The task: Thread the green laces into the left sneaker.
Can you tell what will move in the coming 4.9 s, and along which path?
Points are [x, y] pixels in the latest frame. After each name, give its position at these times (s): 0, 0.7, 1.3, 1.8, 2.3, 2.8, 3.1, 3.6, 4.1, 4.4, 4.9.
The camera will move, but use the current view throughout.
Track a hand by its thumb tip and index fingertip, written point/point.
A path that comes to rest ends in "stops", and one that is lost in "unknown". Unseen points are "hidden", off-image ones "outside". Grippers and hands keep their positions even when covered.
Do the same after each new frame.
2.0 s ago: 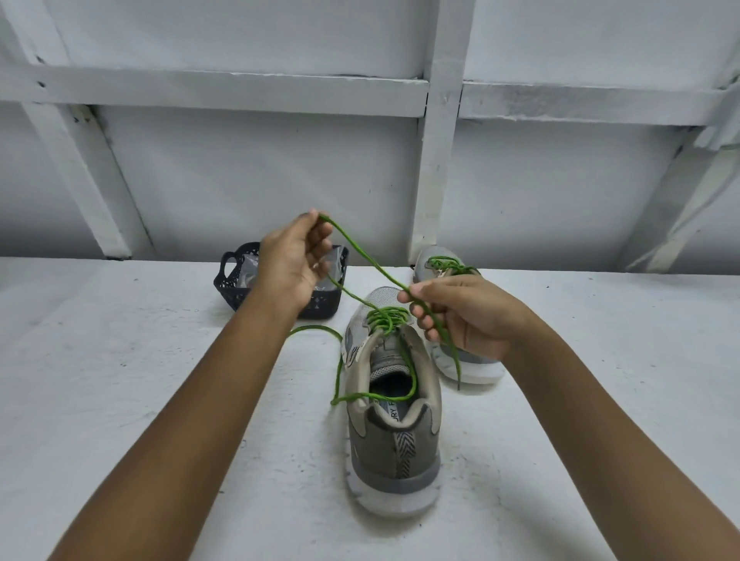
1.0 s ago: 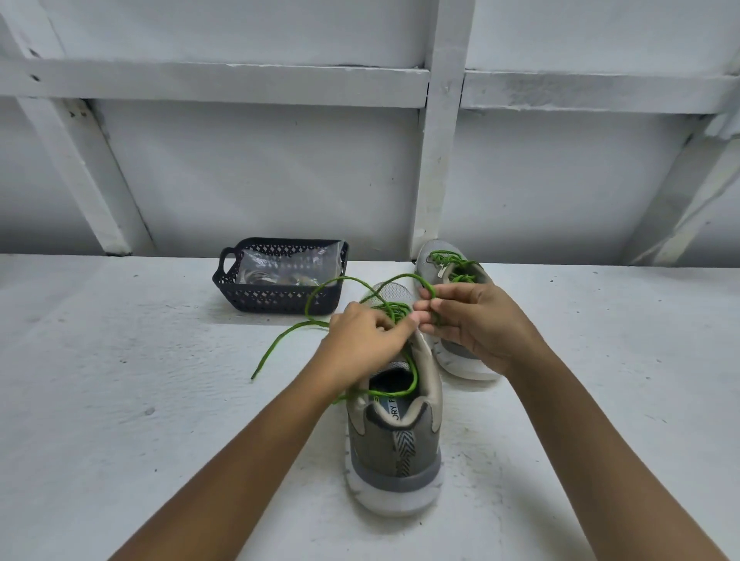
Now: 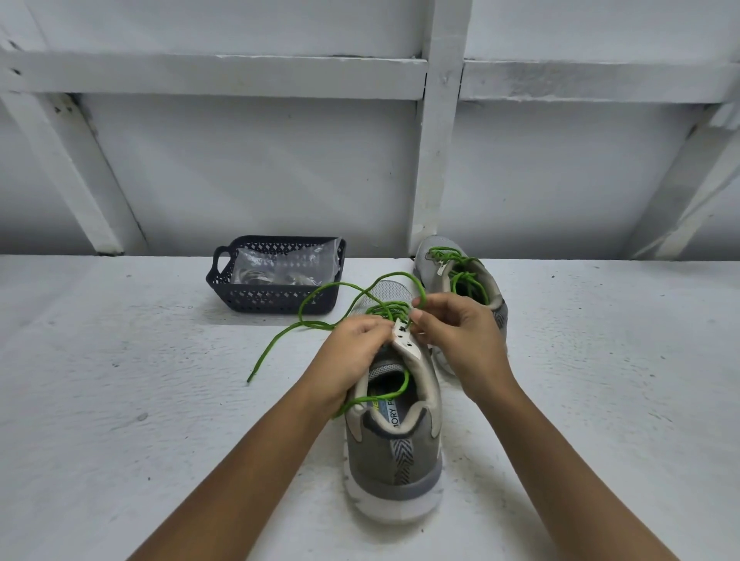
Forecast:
left hand: [393, 333]/[403, 337] [394, 330]/[406, 339] [393, 328]/[392, 328] [282, 256]/[290, 259] [384, 306]/[378, 283] [316, 267]/[324, 287] [319, 282]/[320, 262] [403, 330]/[399, 338] [408, 346]/[390, 345] [408, 351]/[400, 356] [411, 394]/[393, 415]
right hand: [412, 314]/[411, 305] [406, 318]/[404, 310] [397, 323]/[399, 328] [411, 320]/[403, 325] [412, 319]/[405, 323] [413, 317]/[409, 316] [413, 317]/[413, 314] [408, 318]/[418, 301] [411, 317]/[418, 306] [410, 317]/[416, 306] [407, 318]/[398, 309]

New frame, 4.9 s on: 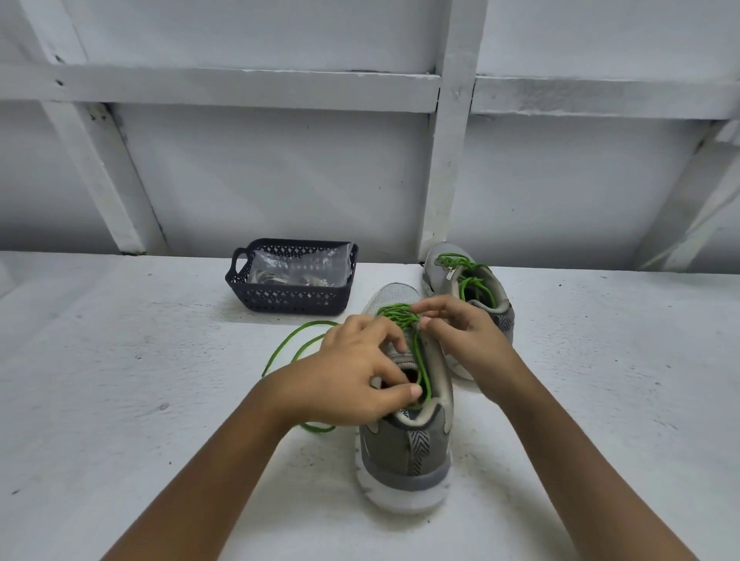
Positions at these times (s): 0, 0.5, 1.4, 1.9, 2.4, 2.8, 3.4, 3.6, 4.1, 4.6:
left hand: [420, 390]/[403, 410] [362, 258]/[383, 306] [391, 298]/[404, 308] [377, 304]/[390, 314] [354, 312]/[358, 304] [372, 318]/[369, 318] [379, 320]/[381, 315] [380, 319]/[385, 316] [383, 318]/[387, 316] [383, 322]/[391, 325]
right hand: [417, 319]/[409, 310] [415, 314]/[410, 311] [466, 210]/[451, 220] [428, 229]/[423, 242] [394, 281]/[406, 309] [386, 324]/[390, 347] [392, 331]/[389, 345] [392, 331]/[389, 343] [391, 331]/[387, 344] [397, 332]/[392, 338]

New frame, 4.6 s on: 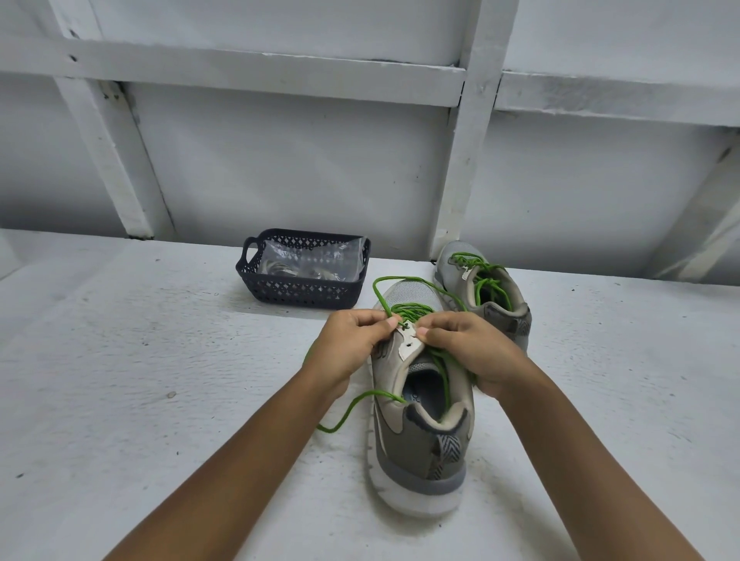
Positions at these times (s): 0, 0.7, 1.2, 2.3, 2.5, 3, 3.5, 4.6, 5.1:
green shoelace: [409, 311] [411, 312] [409, 313] [419, 325] [414, 324] [416, 326] [410, 323] [412, 323] [423, 327]
left hand: [398, 319]/[407, 323] [395, 311]/[397, 311] [398, 324]/[404, 323] [390, 338]/[389, 312] [390, 339]/[398, 319] [390, 338]/[387, 312] [394, 342]/[391, 315] [400, 335]/[376, 297] [401, 329]/[377, 296]
right hand: [412, 330]/[407, 337] [407, 330]/[402, 342] [409, 341]/[400, 348] [462, 338]/[459, 358] [422, 321]/[416, 327] [436, 330]/[437, 342] [408, 345]/[412, 348] [414, 349]/[419, 356] [460, 371]/[464, 390]

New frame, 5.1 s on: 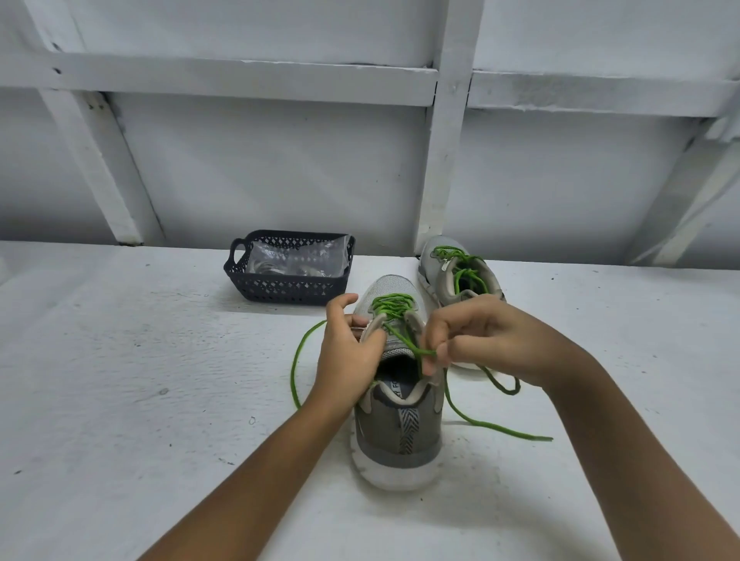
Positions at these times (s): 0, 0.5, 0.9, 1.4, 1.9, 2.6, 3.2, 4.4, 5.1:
left hand: [382, 319]/[358, 288] [433, 304]/[450, 324] [373, 227]/[387, 231] [385, 254]/[402, 272] [380, 239]/[381, 273] [413, 320]/[414, 322] [405, 318]/[409, 322] [325, 270]/[312, 251] [312, 253]/[319, 266]
right hand: [431, 350]/[432, 365] [397, 227]/[392, 234] [405, 249]/[380, 262] [400, 283]/[389, 293] [430, 290]/[420, 292] [428, 306]/[431, 301] [423, 316]/[420, 311] [412, 317]/[411, 321] [414, 316]/[411, 319]

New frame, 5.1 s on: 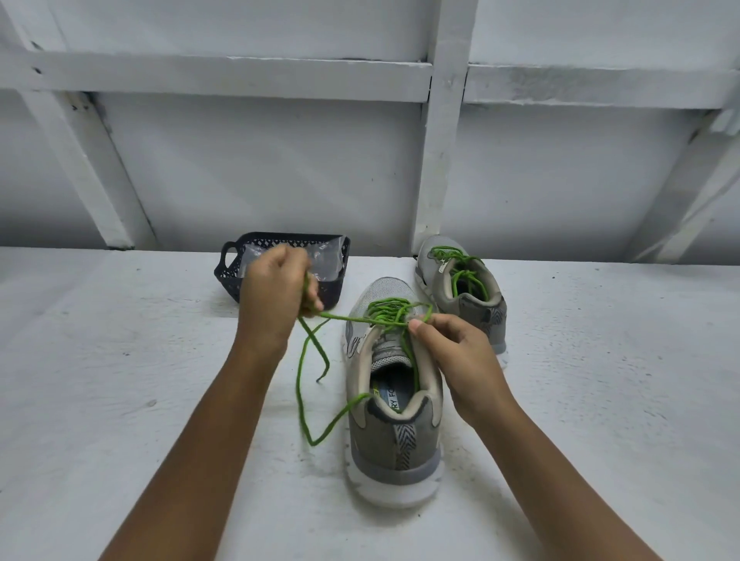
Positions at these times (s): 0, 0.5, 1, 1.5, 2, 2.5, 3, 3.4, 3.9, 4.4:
green shoelace: [388, 315] [402, 310] [390, 317] [395, 315] [397, 314] [396, 319] [393, 316] [388, 317] [370, 317] [390, 315]
left hand: [302, 259]/[309, 272] [408, 321]/[403, 321] [393, 331]/[391, 345] [403, 329]/[401, 329] [418, 331]/[410, 338] [388, 314]/[386, 316] [391, 309]/[391, 311] [394, 279]/[407, 310] [365, 238]/[376, 256] [388, 261]/[407, 284]
right hand: [409, 322]/[407, 325] [410, 323]/[406, 325] [409, 323]/[411, 309] [417, 316]/[409, 317] [415, 334]/[413, 336] [414, 354]/[397, 351] [378, 335]/[382, 330] [414, 275]/[410, 286] [393, 294]/[365, 291] [418, 222]/[400, 241]

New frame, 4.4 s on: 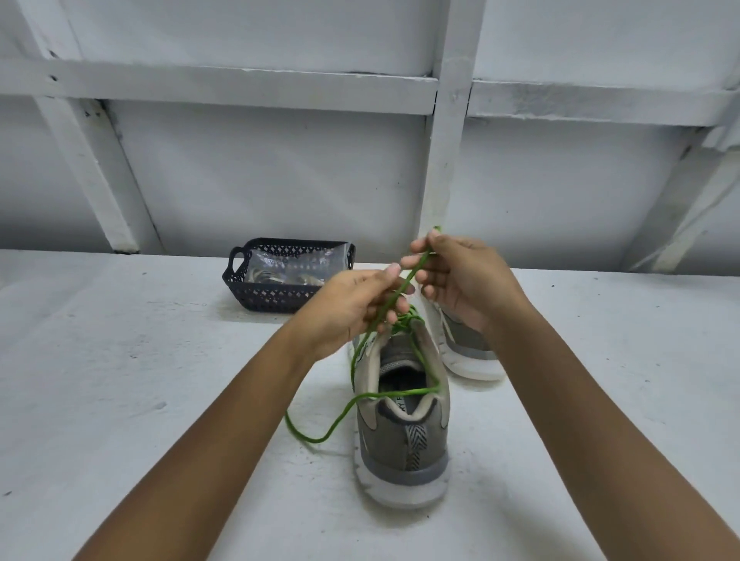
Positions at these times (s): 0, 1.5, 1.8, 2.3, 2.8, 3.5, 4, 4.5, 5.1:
left hand: [399, 267]/[417, 290] [372, 322]/[373, 318] [373, 323]/[376, 319] [381, 323]/[381, 330] [387, 341]/[382, 326] [383, 341]/[376, 329] stops
right hand: [427, 230]/[410, 248] [385, 326]/[389, 344] [385, 327]/[387, 347] [389, 341]/[381, 338] [395, 338]/[395, 342] [452, 303]/[463, 319] [388, 341]/[389, 335] [428, 324]/[439, 350] [391, 338]/[397, 317]

